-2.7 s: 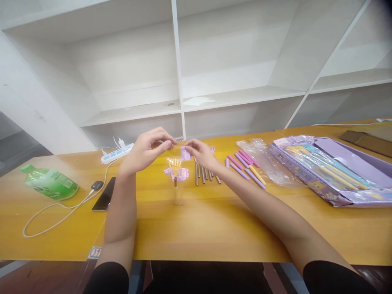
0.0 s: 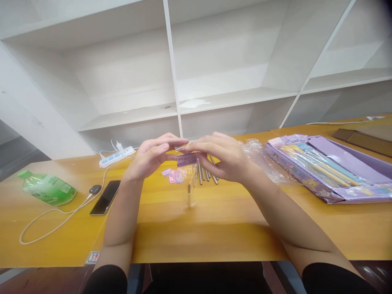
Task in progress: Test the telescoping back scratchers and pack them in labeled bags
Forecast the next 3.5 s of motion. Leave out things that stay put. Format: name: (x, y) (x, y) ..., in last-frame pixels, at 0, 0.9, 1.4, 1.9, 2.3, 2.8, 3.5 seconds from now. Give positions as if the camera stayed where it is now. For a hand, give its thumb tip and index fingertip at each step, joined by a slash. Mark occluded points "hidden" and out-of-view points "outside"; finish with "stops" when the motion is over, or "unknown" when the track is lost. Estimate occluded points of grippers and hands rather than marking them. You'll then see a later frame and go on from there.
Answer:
purple paper label: (187, 159) (190, 156) (186, 148) (185, 149) (186, 149) (195, 152) (194, 152)
left hand: (172, 144)/(188, 142) (192, 169)/(199, 150) (193, 159)/(187, 163) (191, 159)/(190, 160) (188, 156)/(186, 161) (192, 163)/(190, 170) (194, 162)/(194, 161)
right hand: (200, 153)/(187, 153) (194, 146)/(193, 150) (192, 147)/(188, 147) (191, 154)/(190, 153) (191, 147)/(191, 138) (185, 155)/(187, 152) (192, 156)/(187, 154)

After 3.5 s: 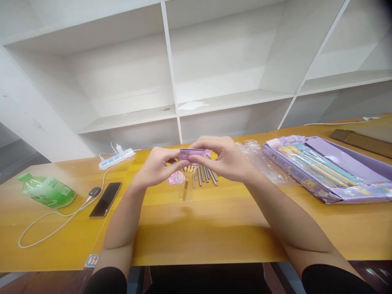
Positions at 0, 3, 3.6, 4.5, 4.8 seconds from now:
yellow telescoping back scratcher: hidden (207, 170) (196, 153) (170, 127) (165, 126)
yellow handle grip: hidden (250, 174) (249, 172) (249, 171) (231, 165)
left hand: (192, 163)/(193, 163) (184, 165)/(185, 161) (190, 157)/(187, 161) (175, 148)/(173, 151) (171, 146)/(169, 149)
right hand: (190, 157)/(186, 156) (195, 169)/(198, 164) (193, 155)/(199, 160) (246, 174)/(255, 175) unknown

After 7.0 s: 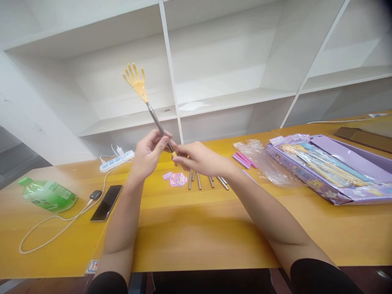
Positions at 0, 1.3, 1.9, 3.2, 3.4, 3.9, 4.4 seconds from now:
yellow telescoping back scratcher: (151, 111) hidden (195, 161) (212, 139) (214, 136) (214, 139) (216, 141)
yellow handle grip: (175, 156) (179, 154) (164, 151) (162, 139) (162, 139) (164, 142) (168, 145)
left hand: (170, 137)/(171, 138) (181, 160)/(178, 164) (164, 156)/(165, 159) (158, 144)/(167, 133) (158, 144)/(167, 133) (160, 146)/(168, 137) (165, 147)/(173, 141)
right hand: (173, 159)/(182, 164) (209, 109)/(212, 96) (193, 167)/(192, 163) (218, 139)/(214, 143) (220, 138)/(217, 142) (222, 139)/(222, 143) (223, 140)/(226, 145)

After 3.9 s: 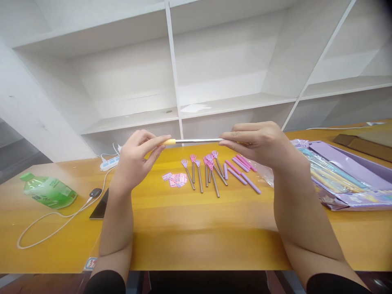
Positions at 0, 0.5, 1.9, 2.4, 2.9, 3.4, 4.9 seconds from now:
yellow telescoping back scratcher: (216, 140) (217, 143) (212, 148) (210, 151) (207, 153) (201, 156) (191, 146)
yellow handle grip: (167, 142) (170, 145) (179, 150) (182, 151) (188, 152) (184, 155) hidden
left hand: (162, 145)/(171, 137) (167, 147)/(176, 141) (177, 152)/(184, 147) (181, 152)/(188, 149) (188, 153)/(193, 151) (185, 157)/(187, 155) (180, 149)/(176, 150)
right hand: (223, 141)/(223, 145) (224, 142)/(227, 148) (209, 150)/(214, 150) (203, 152)/(208, 153) (197, 155)/(210, 157) (199, 158)/(201, 159) (198, 146)/(197, 147)

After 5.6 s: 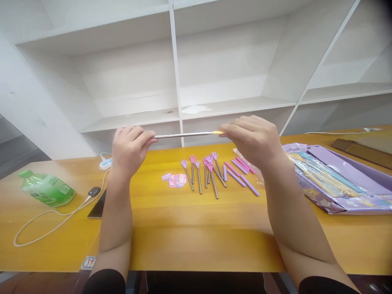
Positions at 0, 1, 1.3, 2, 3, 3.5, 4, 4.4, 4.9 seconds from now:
yellow telescoping back scratcher: (195, 134) (203, 122) (209, 118) (209, 122) (214, 124) (199, 129) (192, 147) stops
yellow handle grip: hidden hidden (113, 133) (105, 141) (129, 142) (138, 142) (170, 149) (171, 149) (167, 149)
left hand: (157, 138)/(154, 139) (113, 134)/(113, 136) (121, 132)/(115, 135) (121, 140)/(106, 144) (141, 140)/(128, 145) (149, 140)/(135, 148) (181, 149)/(169, 152) (180, 151)/(167, 152) (179, 150)/(163, 154)
right hand: (222, 130)/(216, 135) (296, 108)/(287, 113) (302, 105)/(294, 109) (307, 113)/(297, 107) (296, 115)/(290, 113) (251, 120)/(244, 123) (207, 147)/(195, 148) (209, 146)/(197, 148) (213, 144)/(198, 149)

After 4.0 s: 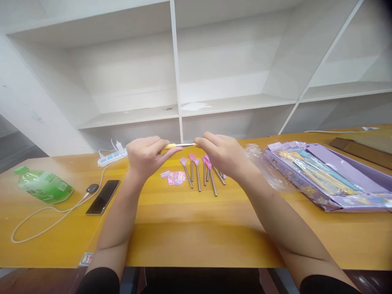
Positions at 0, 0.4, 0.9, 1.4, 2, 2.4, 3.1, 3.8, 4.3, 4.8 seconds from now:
yellow telescoping back scratcher: (191, 145) (192, 146) (191, 146) (195, 131) (198, 124) (209, 121) (214, 118) (215, 122) (202, 129) (196, 145)
yellow handle grip: (169, 146) (170, 147) (166, 146) (143, 140) (133, 135) (104, 140) (102, 138) (135, 139) (149, 140) (172, 148)
left hand: (181, 147)/(168, 149) (180, 148)/(166, 150) (178, 147)/(162, 152) (157, 139)/(138, 146) (144, 134)/(128, 143) (116, 137)/(103, 144) (119, 135)/(104, 145) (148, 136)/(132, 146) (162, 138)/(143, 149) (183, 148)/(166, 154)
right hand: (207, 145)/(195, 146) (209, 144)/(196, 145) (213, 142)/(197, 146) (235, 122)/(224, 128) (253, 113)/(243, 121) (308, 107)/(295, 109) (317, 110)/(308, 102) (281, 115)/(275, 115) (245, 123)/(237, 124) (207, 145)/(202, 148)

